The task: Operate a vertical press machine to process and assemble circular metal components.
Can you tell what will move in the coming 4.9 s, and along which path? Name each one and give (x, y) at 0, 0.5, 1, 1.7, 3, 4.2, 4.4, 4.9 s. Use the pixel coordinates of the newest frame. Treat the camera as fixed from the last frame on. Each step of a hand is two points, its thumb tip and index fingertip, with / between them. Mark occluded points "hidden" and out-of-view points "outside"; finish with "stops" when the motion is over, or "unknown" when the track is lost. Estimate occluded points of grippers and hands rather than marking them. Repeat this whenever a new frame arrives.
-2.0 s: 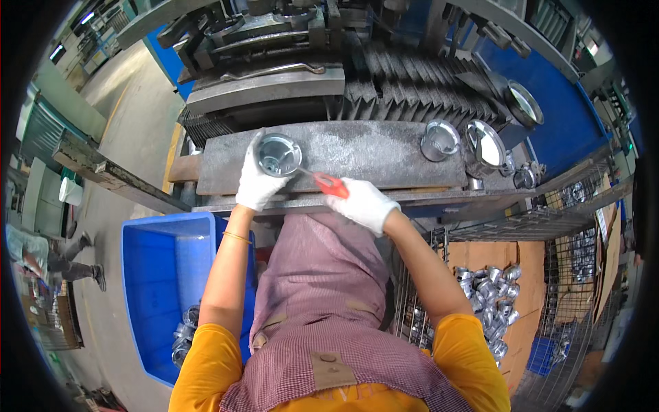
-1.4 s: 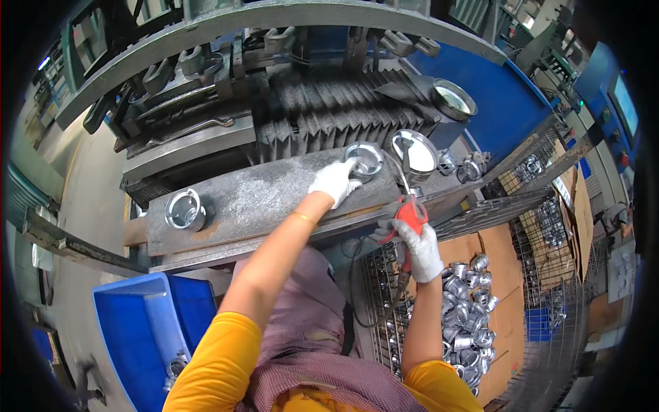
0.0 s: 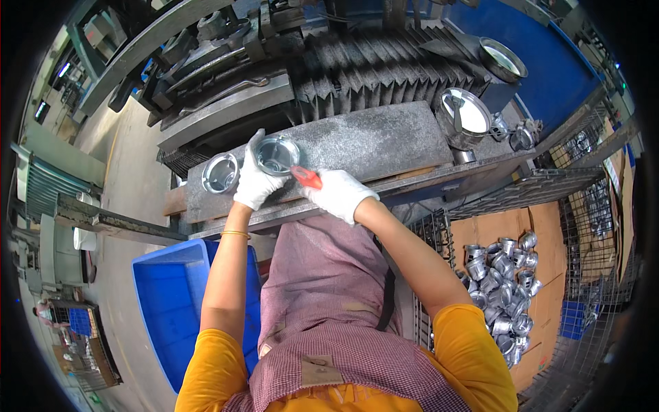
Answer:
round shiny metal housing: (278, 156) (281, 155) (281, 155) (282, 154) (254, 170) stops
red air blow gun: (306, 177) (314, 164) (317, 165) (331, 180) (572, 168) stops
small dark brush: (456, 112) (456, 112) (456, 112) (456, 112) outside outside outside (279, 3)
left hand: (295, 172)/(262, 132) (298, 168)/(264, 133) (302, 170)/(268, 133) (296, 168)/(264, 130) (255, 198)/(256, 182) (253, 197)/(256, 181) (255, 196)/(257, 179) (266, 181)/(255, 180)
right hand: (307, 193)/(315, 189) (311, 177)/(323, 180) (315, 179)/(327, 180) (329, 192)/(338, 186) (425, 4)/outside outside outside (297, 13)/(300, 6)

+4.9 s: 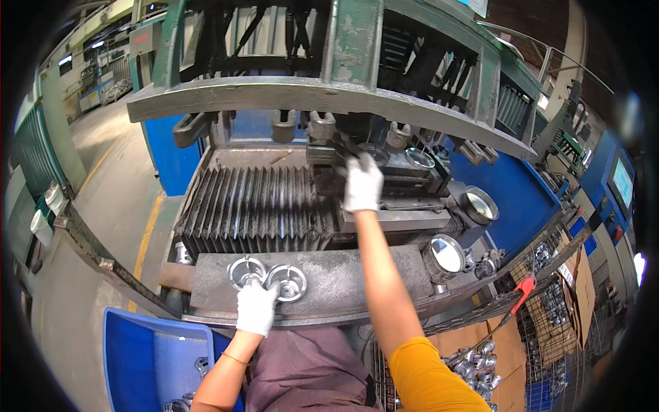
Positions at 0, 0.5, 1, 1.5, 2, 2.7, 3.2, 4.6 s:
round shiny metal housing: (247, 273) (247, 273) (247, 273) (247, 273) (247, 273) (247, 273) (358, 320) hidden
round shiny metal housing: (286, 282) (286, 282) (286, 282) (286, 282) (286, 282) (286, 282) (378, 348) hidden
small dark brush: (345, 147) (297, 171) (221, 176) (262, 201) (452, 256) (449, 258) (444, 263) (444, 263)
left hand: (279, 292)/(265, 288) (273, 296)/(274, 286) (273, 294)/(266, 291) (274, 296)/(270, 283) (259, 294)/(251, 284) (258, 298)/(264, 286) (356, 353)/(361, 348) (306, 358)/(303, 340)
right hand: (351, 159)/(352, 151) (301, 176)/(299, 168) (229, 191)/(230, 175) (284, 232)/(283, 213) (454, 263)/(452, 258) (437, 272)/(444, 259) (378, 362)/(363, 321) (485, 370)/(497, 372)

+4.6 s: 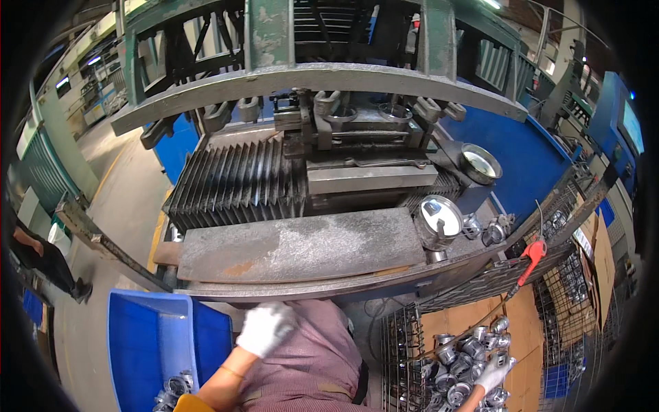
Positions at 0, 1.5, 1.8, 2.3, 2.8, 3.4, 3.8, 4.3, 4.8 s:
steel ring wrench: (384, 164) (384, 164) (384, 164) (384, 164) (384, 164) (384, 164) (263, 178) (271, 131) (269, 195)
left hand: (290, 329)/(288, 310) (208, 325)/(196, 319) (207, 325)/(193, 319) (208, 326)/(194, 323) (210, 326)/(195, 323) (218, 325)/(205, 326) (221, 324)/(206, 322) stops
right hand: (497, 356)/(510, 358) (492, 282)/(497, 273) (492, 282)/(497, 273) (496, 283)/(502, 274) (498, 283)/(503, 275) (452, 242)/(458, 239) (274, 173)/(273, 164) (265, 142)/(267, 137) (260, 202)/(247, 185)

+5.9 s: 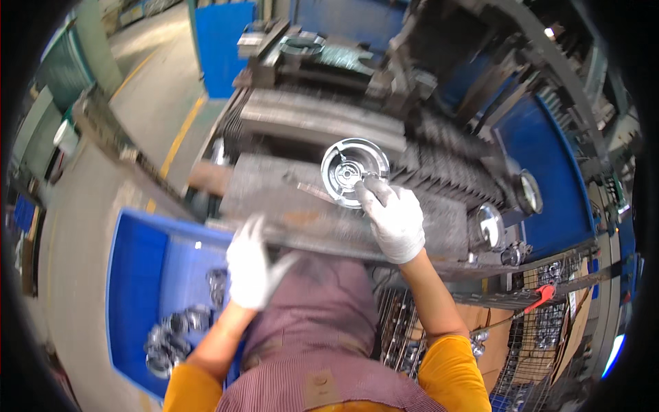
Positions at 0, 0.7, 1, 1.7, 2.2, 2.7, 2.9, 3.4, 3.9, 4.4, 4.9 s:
round shiny metal housing: (354, 172) (325, 229) (322, 230) (316, 228) (318, 225) (313, 228) (307, 222) (294, 229) (297, 224) (302, 220) (309, 223)
left hand: (291, 257)/(259, 218) (309, 241)/(292, 211) (307, 245)/(289, 213) (329, 253)/(300, 208) (328, 248)/(304, 209) (332, 258)/(301, 213) (327, 251)/(297, 211) (317, 257)/(283, 215) (319, 250)/(288, 208) (323, 236)/(299, 203) (325, 244)/(298, 207)
right hand: (370, 206)/(362, 187) (338, 258)/(326, 244) (334, 259)/(322, 244) (370, 260)/(366, 246) (544, 282)/(551, 290) (546, 284)/(548, 295) (546, 281)/(549, 292) (540, 287)/(544, 297) (539, 286)/(543, 295) (542, 286)/(546, 294) (545, 285)/(548, 295)

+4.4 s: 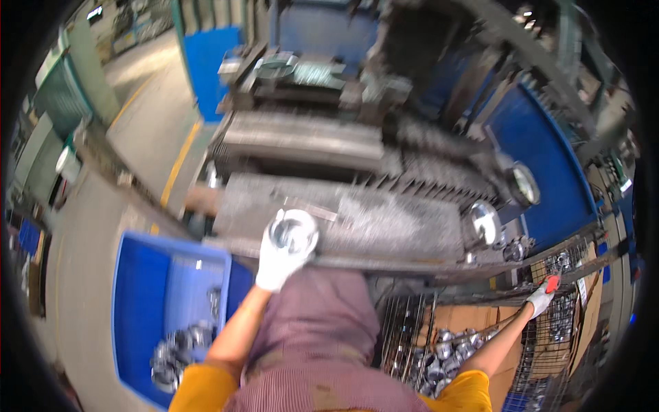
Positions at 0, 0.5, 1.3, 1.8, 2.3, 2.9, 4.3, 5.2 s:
red air blow gun: (552, 283) (552, 283) (571, 268) (325, 253) (319, 257) (373, 283) (332, 285) (338, 287)
round shiny metal housing: (293, 233) (299, 236) (286, 226) (271, 225) (269, 228) (275, 231) (282, 236) (277, 235)
left hand: (309, 245)/(289, 216) (314, 254)/(286, 220) (300, 242)/(270, 209) (281, 234)/(257, 209) (281, 237)/(256, 212) (289, 259)/(260, 211) (294, 267)/(272, 216) (291, 265)/(267, 219)
right hand: (548, 279)/(553, 286) (551, 278)/(556, 288) (565, 265)/(575, 269) (317, 270)/(331, 260) (311, 273)/(326, 264) (359, 296)/(362, 274) (321, 300)/(334, 288) (325, 304)/(334, 282)

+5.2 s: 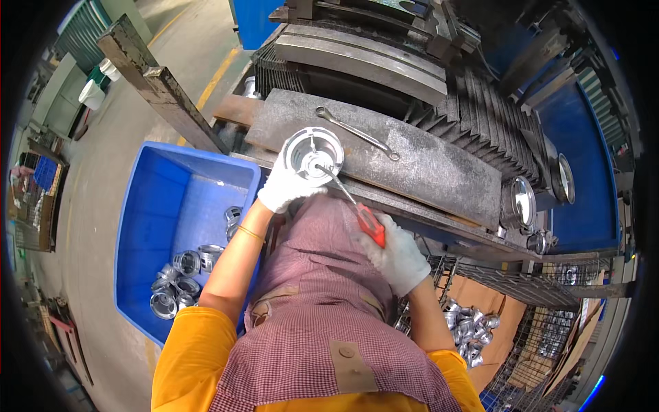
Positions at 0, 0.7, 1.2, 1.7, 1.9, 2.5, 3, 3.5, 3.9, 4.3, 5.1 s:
red air blow gun: (371, 224) (403, 220) (412, 221) (433, 228) (460, 231) (520, 233) (484, 114) (553, 223) (579, 284) (565, 286) (576, 273)
round shiny metal housing: (313, 157) (313, 163) (322, 162) (327, 161) (327, 162) (329, 164) (321, 170) (362, 151) (351, 146) (360, 145) (360, 145)
left hand: (324, 192)/(305, 138) (322, 197)/(299, 145) (326, 186)/(310, 148) (331, 183)/(315, 147) (332, 188)/(316, 146) (337, 186)/(324, 153) (327, 196)/(312, 153) (355, 180)/(343, 136) (344, 175)/(321, 126) (337, 183)/(312, 127) (269, 218)/(254, 193)
right hand: (356, 240)/(369, 217) (382, 230)/(394, 213) (392, 228)/(401, 218) (413, 232)/(423, 222) (439, 232)/(443, 225) (500, 230)/(498, 220) (451, 127)/(452, 120) (530, 219)/(532, 215) (571, 275)/(573, 279) (567, 291)/(570, 302) (344, 9)/(344, 3)

